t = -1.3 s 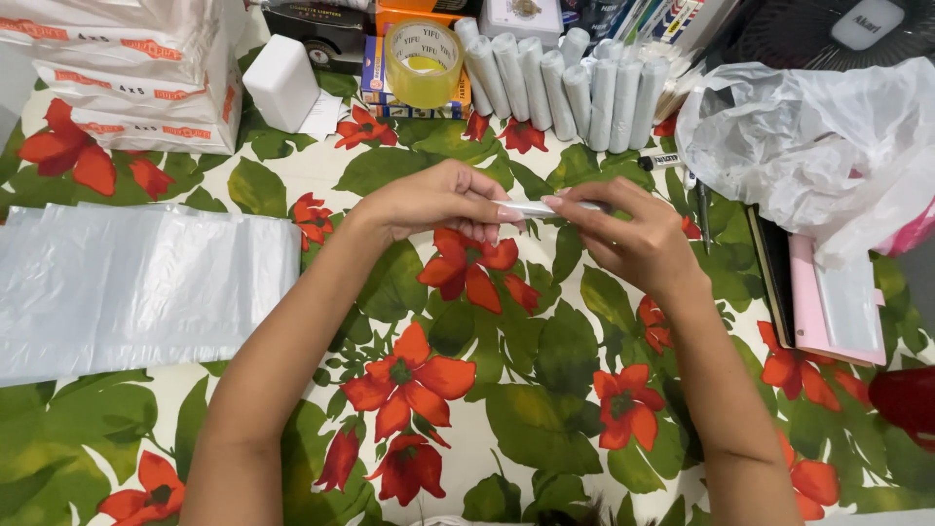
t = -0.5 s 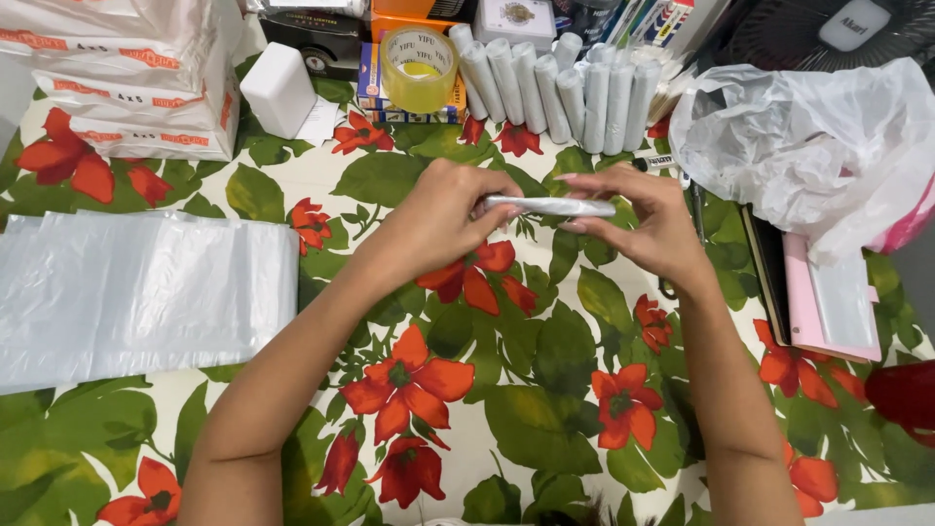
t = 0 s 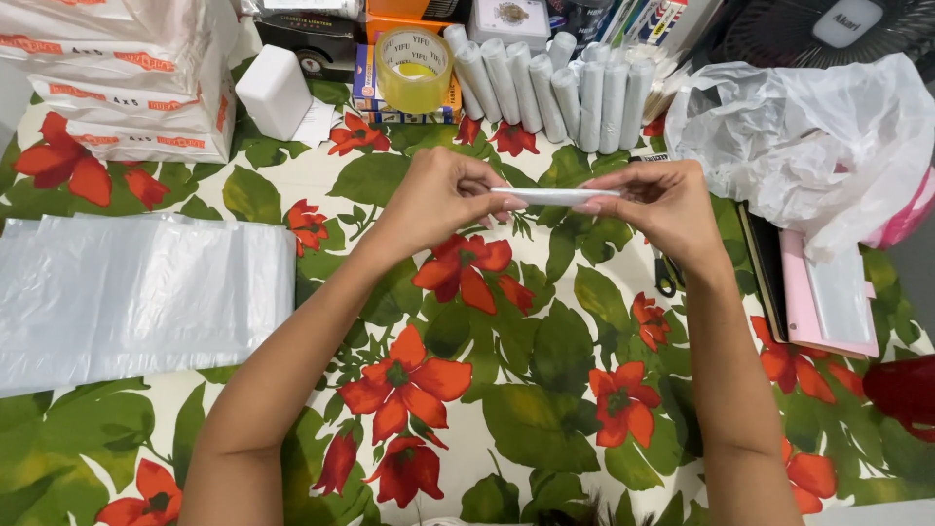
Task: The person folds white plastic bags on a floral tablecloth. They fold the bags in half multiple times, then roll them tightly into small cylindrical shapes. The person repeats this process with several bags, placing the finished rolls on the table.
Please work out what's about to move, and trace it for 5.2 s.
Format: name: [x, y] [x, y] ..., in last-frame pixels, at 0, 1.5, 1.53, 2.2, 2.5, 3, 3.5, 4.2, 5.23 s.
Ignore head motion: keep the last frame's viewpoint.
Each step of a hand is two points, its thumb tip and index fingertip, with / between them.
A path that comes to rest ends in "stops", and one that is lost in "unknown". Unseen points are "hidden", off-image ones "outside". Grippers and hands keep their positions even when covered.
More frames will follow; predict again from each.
small rolled white plastic bag: [555, 194] [603, 201] [602, 200] [604, 190] [599, 214] [602, 196] stops
long white plastic bag: [150, 300] [150, 300] [150, 300] [150, 300] [150, 300] [140, 270] [358, 290] [377, 298] [525, 257]
left hand: [515, 207]/[515, 201] [516, 333]/[523, 330] [514, 338]/[521, 335] [448, 384]/[451, 372] [280, 307]/[265, 291] [96, 279]/[114, 272] [478, 340]/[489, 342] [306, 273]/[309, 234] [491, 323]/[565, 383]
right hand: [582, 211]/[587, 184] [602, 174]/[612, 166] [602, 175]/[612, 166] [615, 161]/[620, 157] [579, 181]/[578, 180] [492, 249]/[486, 244] [463, 243]/[450, 276] [470, 262]/[467, 262] unknown

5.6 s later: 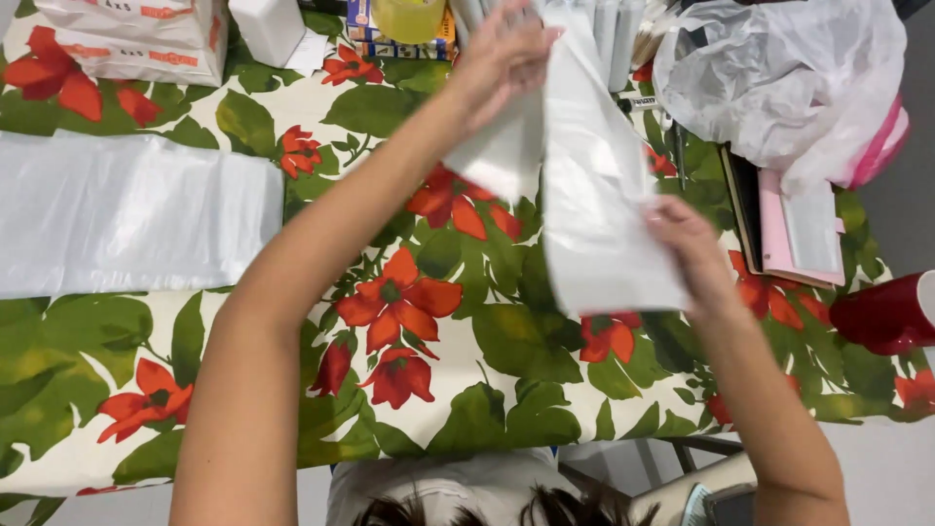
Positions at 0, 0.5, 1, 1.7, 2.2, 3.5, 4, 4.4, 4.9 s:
small rolled white plastic bag: [591, 130] [591, 130] [591, 130] [583, 124] [527, 166] [508, 172] [544, 210] [508, 213] [500, 233]
long white plastic bag: [584, 153] [507, 141] [508, 160] [508, 153] [501, 145] stops
left hand: [554, 38]/[527, 1] [510, 77]/[513, 13] [502, 209]/[506, 170] [510, 169]/[517, 159] [515, 170]/[524, 156] [487, 185]/[488, 184] [503, 181]/[493, 187] [498, 203]/[499, 169] [477, 225]/[486, 224]
right hand: [644, 224]/[640, 201] [534, 207]/[544, 178] [547, 181]/[557, 168] [587, 155]/[593, 148] [559, 193]/[553, 172] [553, 169]/[545, 162] [548, 198]/[536, 206] [531, 212]/[530, 201] [512, 239]/[513, 228]

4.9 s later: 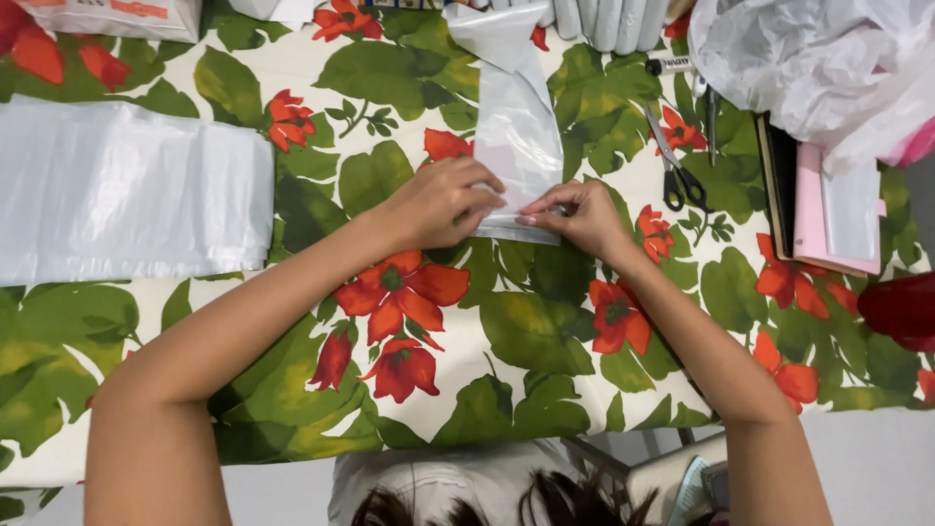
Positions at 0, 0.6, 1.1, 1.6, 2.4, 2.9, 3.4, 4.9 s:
small rolled white plastic bag: [510, 218] [520, 224] [519, 233] [527, 232] [528, 235] [527, 231] [535, 233] hidden
long white plastic bag: [516, 129] [525, 127] [523, 132] [523, 130] [525, 137] [523, 129] [527, 124] [516, 101]
left hand: [485, 209]/[495, 208] [490, 237]/[493, 232] [495, 245]/[491, 229] [498, 236]/[507, 217] [500, 250]/[499, 235] [498, 230]/[502, 220] [500, 228]/[506, 223] [499, 232]/[502, 229]
right hand: [522, 226]/[524, 213] [528, 229]/[527, 210] [552, 241]/[543, 231] [557, 232]/[554, 220] [554, 239]/[554, 235] [559, 235]/[561, 224] [559, 236]/[572, 226] [556, 235]/[561, 229]

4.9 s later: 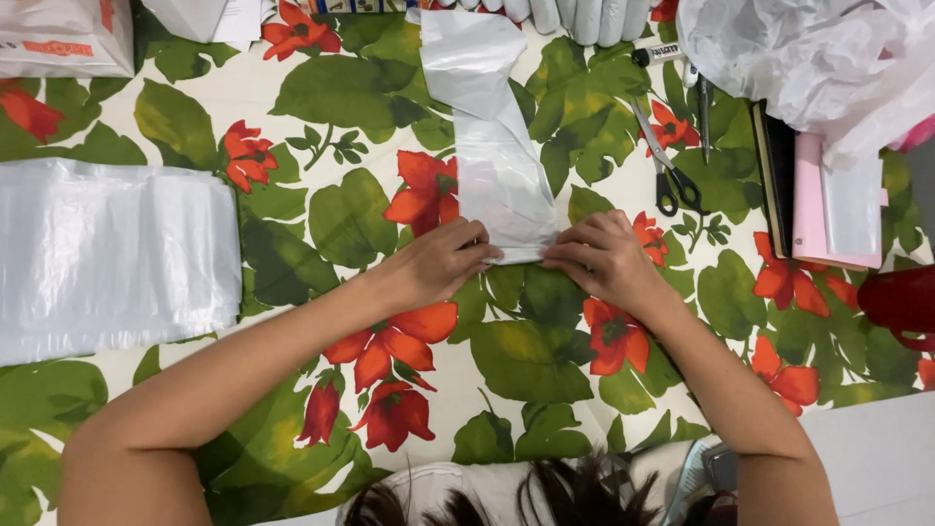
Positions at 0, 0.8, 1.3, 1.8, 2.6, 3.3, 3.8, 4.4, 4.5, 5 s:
long white plastic bag: [491, 139] [484, 142] [488, 141] [486, 141] [485, 140] [480, 140] [474, 148] [481, 148] stops
left hand: [485, 262]/[488, 258] [480, 261]/[481, 263] [482, 256]/[491, 253] [478, 273]/[487, 261] [475, 270]/[493, 257] [476, 257]/[504, 230] [468, 254]/[519, 252] [474, 264]/[490, 240] [474, 265]/[489, 242] [475, 261]/[480, 258]
right hand: [545, 261]/[550, 254] [543, 248]/[556, 237] [539, 252]/[544, 246] [544, 256]/[556, 242] [543, 250]/[550, 240] [528, 273]/[523, 242] [532, 303]/[526, 277] [539, 261]/[543, 248] [538, 260]/[542, 251] [543, 250]/[546, 242]

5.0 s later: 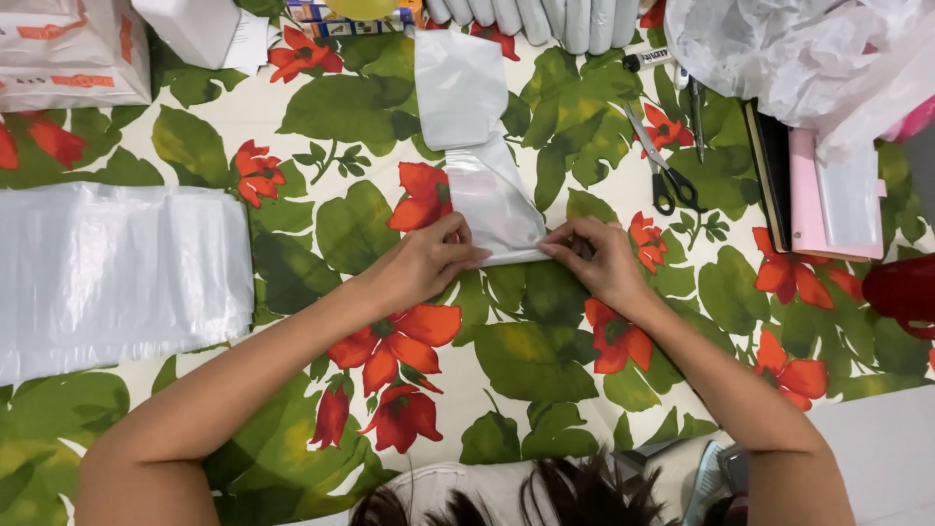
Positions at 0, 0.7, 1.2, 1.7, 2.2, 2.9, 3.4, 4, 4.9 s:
long white plastic bag: [478, 150] [480, 157] [471, 178] [491, 116] [474, 140] [485, 161] [488, 161] [485, 172] [490, 169]
left hand: [475, 265]/[480, 262] [475, 262]/[469, 265] [468, 268]/[466, 272] [472, 286]/[478, 283] [473, 286]/[473, 285] [478, 220]/[477, 192] [505, 108]/[493, 79] [477, 279]/[481, 276] [478, 274]/[481, 269]
right hand: [541, 252]/[544, 244] [475, 73]/[518, 104] [390, 104]/[432, 55] outside [497, 121]/[498, 115] [516, 288]/[517, 282] [509, 276]/[505, 271] [513, 275]/[513, 260] [530, 276]/[535, 269]

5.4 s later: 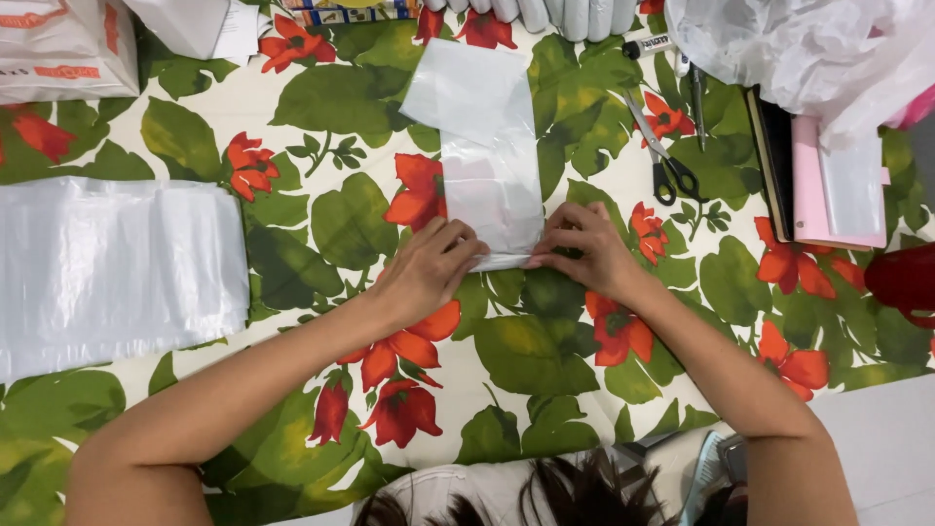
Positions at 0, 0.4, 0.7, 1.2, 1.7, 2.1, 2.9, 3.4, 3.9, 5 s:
long white plastic bag: [486, 152] [485, 150] [487, 152] [489, 155] [488, 158] [494, 165] [496, 166] [492, 168] [494, 169] [497, 178]
left hand: [476, 256]/[481, 256] [478, 276]/[484, 267] [469, 261]/[481, 255] [464, 260]/[477, 261] [474, 263]/[483, 256] [476, 276]/[482, 264] [480, 270]/[482, 254] [472, 257]/[487, 245] stops

